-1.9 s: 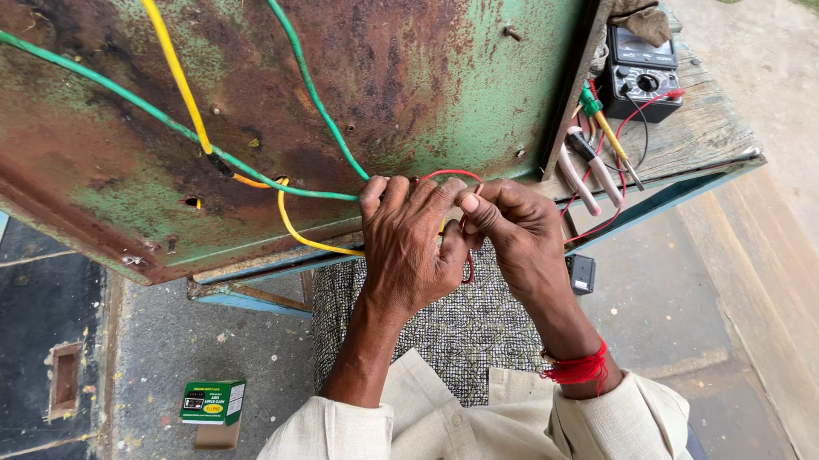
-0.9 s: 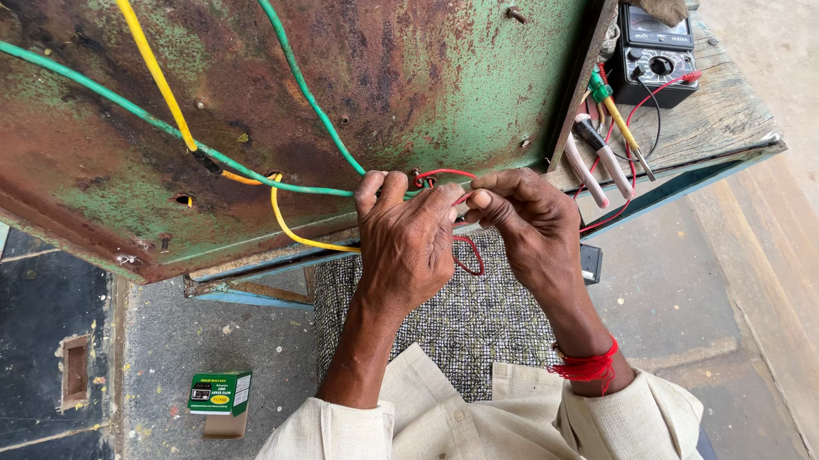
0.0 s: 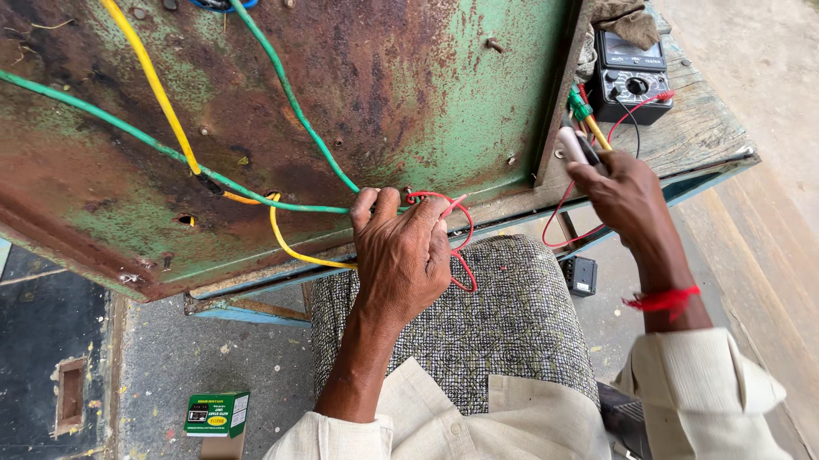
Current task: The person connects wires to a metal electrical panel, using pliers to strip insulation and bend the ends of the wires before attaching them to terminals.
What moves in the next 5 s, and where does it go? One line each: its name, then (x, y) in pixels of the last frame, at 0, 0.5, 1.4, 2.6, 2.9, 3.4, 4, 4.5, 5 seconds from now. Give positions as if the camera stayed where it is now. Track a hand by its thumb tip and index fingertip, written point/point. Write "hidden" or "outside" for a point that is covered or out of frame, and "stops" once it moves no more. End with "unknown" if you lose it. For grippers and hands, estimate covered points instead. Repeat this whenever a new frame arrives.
pink-handled pliers: (582, 153) (520, 233) (476, 234) (469, 240) (472, 244) (471, 247) (468, 254) (471, 242) (474, 243)
thin red wire: (468, 224) (469, 223) (451, 223) stops
left hand: (444, 223)/(449, 207) (446, 212)/(449, 194) (438, 224)/(448, 199) (437, 219)/(441, 213) (440, 220)/(449, 217) (437, 226)/(446, 222) (438, 236)/(439, 230) (440, 218)/(445, 214) (447, 218)/(445, 216)
right hand: (574, 166)/(581, 176) (516, 308)/(505, 260) (484, 294)/(473, 272) (468, 294)/(469, 242) (478, 283)/(481, 242) (470, 292)/(466, 251) (485, 324)/(471, 285) (479, 273)/(480, 217) (470, 290)/(468, 252)

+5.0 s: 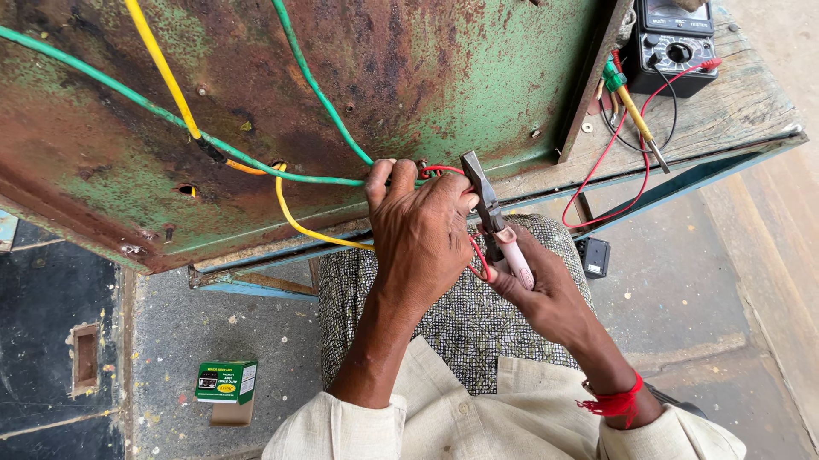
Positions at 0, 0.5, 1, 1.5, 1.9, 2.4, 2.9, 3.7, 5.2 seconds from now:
pink-handled pliers: (496, 222) (496, 219) (505, 205) (535, 262) (695, 238) (550, 241) (503, 236) (502, 218) (498, 227)
thin red wire: (470, 204) (470, 203) (480, 205) (492, 193) (482, 204) (495, 204) (473, 205) (465, 210) (462, 191)
left hand: (468, 195)/(467, 192) (464, 200)/(465, 197) (482, 203)/(474, 194) (481, 193)/(491, 194) (469, 195)/(473, 196) (475, 198)/(479, 189) (462, 210)/(475, 179) (469, 197)/(476, 189) (462, 208)/(463, 197)
right hand: (488, 271)/(487, 230) (467, 193)/(483, 178) (485, 203)/(505, 182) (549, 160)/(557, 190) (770, 119)/(722, 161) (517, 243)/(513, 224) (487, 265)/(480, 233) (488, 225)/(496, 175) (483, 256)/(492, 235)

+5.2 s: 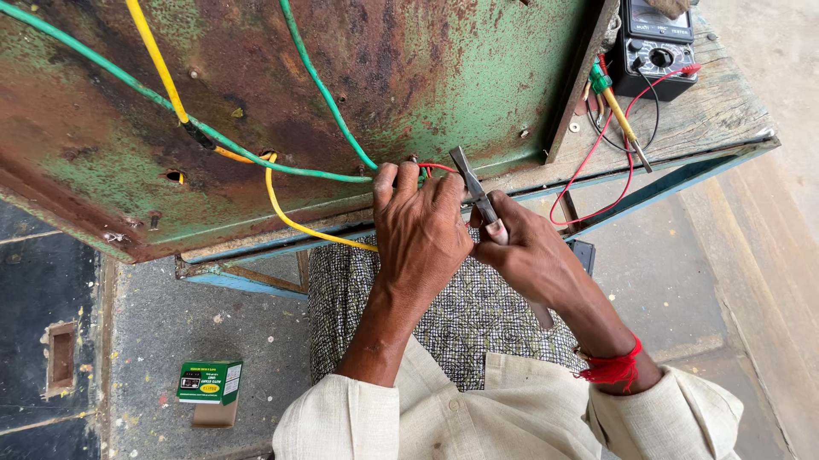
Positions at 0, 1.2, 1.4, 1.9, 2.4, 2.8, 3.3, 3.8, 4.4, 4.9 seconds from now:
pink-handled pliers: (491, 222) (490, 233) (495, 220) (505, 234) (495, 238) (488, 226) (534, 236) (590, 218) (515, 222) (506, 227)
thin red wire: (457, 185) (448, 172) (445, 170) (453, 174) (444, 171) (444, 171) (487, 200) (488, 206) (485, 203) (481, 209)
left hand: (457, 202)/(458, 190) (476, 185)/(471, 191) (471, 193)/(469, 183) (467, 200)/(470, 189) (469, 198)/(466, 195) (459, 200)/(465, 189) (468, 185)/(472, 180) (457, 192)/(461, 176) (466, 193)/(467, 174) (466, 193)/(469, 180)
right hand: (476, 250)/(485, 230) (467, 235)/(464, 211) (471, 233)/(470, 210) (491, 252)/(472, 219) (476, 254)/(468, 221) (471, 228)/(483, 217) (510, 235)/(498, 213) (581, 245)/(558, 211) (506, 259)/(512, 224) (490, 260)/(495, 249)

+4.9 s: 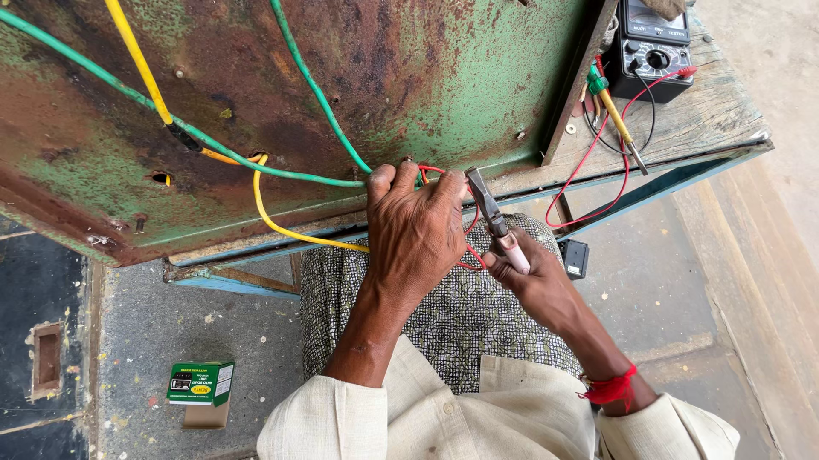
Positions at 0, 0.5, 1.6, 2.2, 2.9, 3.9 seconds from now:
pink-handled pliers: (499, 227) (494, 239) (533, 212) (545, 195) (519, 230) (499, 225)
right hand: (484, 260)/(488, 249) (482, 274)/(485, 272) (527, 232)/(540, 183) (551, 195)/(571, 157) (515, 261)/(521, 232) (487, 264)/(493, 240)

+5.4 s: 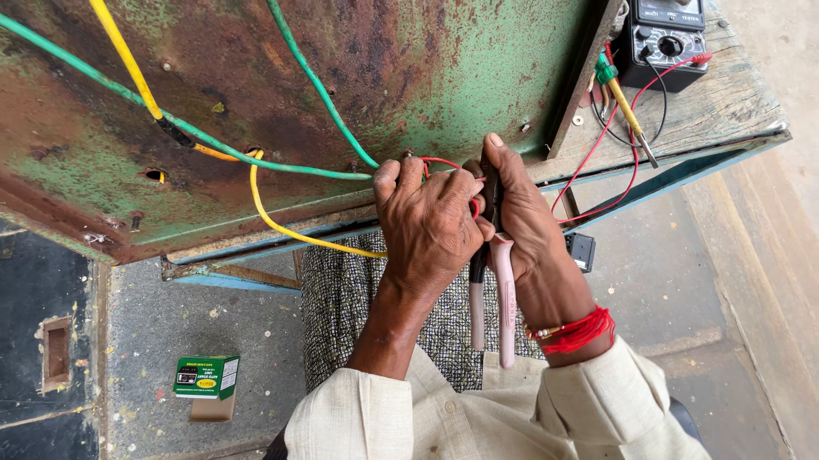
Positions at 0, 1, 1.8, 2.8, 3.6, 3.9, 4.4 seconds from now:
pink-handled pliers: (493, 245) (566, 229) (514, 226) (494, 227) (517, 211) (518, 226) (515, 225)
thin red wire: (473, 202) (475, 191) (483, 183) (472, 191) (481, 174) hidden hidden
left hand: (483, 204)/(476, 188) (460, 185)/(471, 161) (461, 193)/(475, 169) (475, 197)/(469, 186) (474, 191)/(457, 184) (493, 157)/(455, 182) (476, 148)/(473, 140)
right hand: (495, 135)/(487, 166) (592, 121)/(556, 146) (492, 261)/(492, 244) (462, 247)/(468, 213) (499, 240)/(505, 216) (507, 245)/(532, 235) (501, 239)/(525, 229)

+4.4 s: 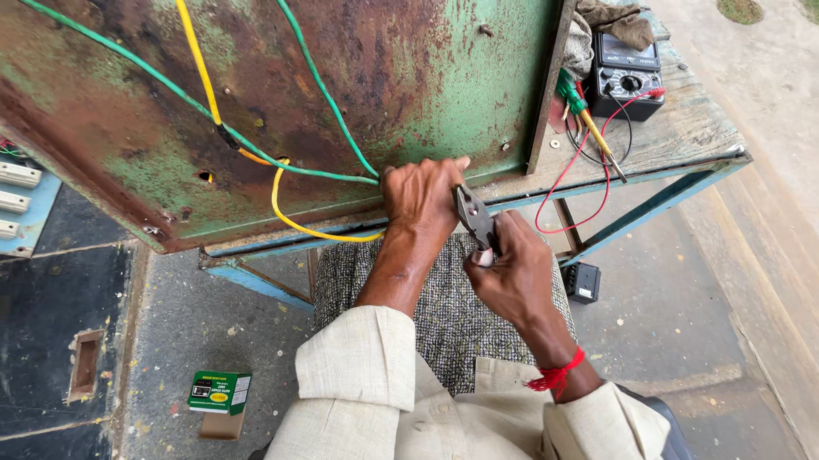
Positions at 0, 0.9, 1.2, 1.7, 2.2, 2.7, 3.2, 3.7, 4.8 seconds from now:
pink-handled pliers: (482, 236) (486, 245) (502, 313) (523, 247) (515, 240) (571, 149) (547, 151) stops
thin red wire: hidden hidden (475, 184) (471, 208) (471, 213) (467, 209) stops
left hand: (460, 178)/(458, 172) (463, 173)/(453, 202) (463, 160)/(450, 191) (464, 176)/(443, 201) (474, 221)/(456, 208) (472, 213)/(451, 211) (473, 214)/(449, 214) (458, 223)/(457, 208) (455, 214)/(452, 208)
right hand: (477, 253)/(496, 244) (482, 262)/(499, 250) (478, 293)/(502, 303) (497, 235)/(505, 224) (499, 222)/(497, 227) (552, 122)/(562, 120) (520, 208)/(525, 182) (494, 212)/(488, 233) (486, 224)/(495, 202)

